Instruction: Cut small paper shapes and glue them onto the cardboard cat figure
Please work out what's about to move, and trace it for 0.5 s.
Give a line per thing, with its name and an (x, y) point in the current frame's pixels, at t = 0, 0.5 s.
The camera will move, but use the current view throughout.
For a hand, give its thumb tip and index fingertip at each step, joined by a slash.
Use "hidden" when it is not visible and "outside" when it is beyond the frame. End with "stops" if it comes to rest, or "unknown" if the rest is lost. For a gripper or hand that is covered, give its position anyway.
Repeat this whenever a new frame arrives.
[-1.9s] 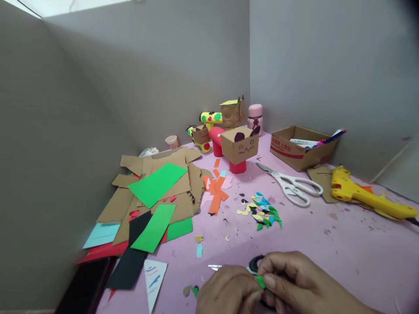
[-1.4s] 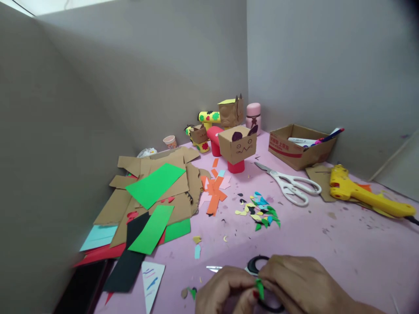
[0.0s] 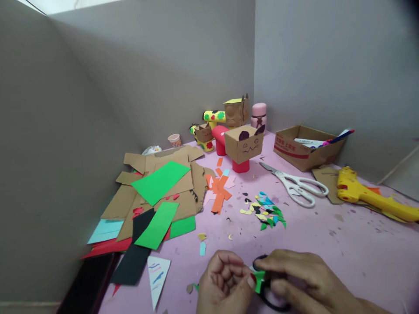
right hand: (272, 280)/(261, 290) (268, 283)/(265, 299)

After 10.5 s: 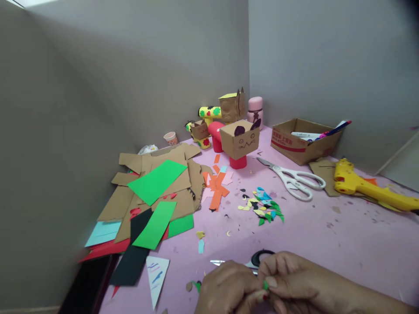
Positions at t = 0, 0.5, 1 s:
small green paper piece: (266, 285) (261, 277) hidden
right hand: (262, 279)/(264, 293) (260, 276)/(265, 288) (252, 280)/(265, 296)

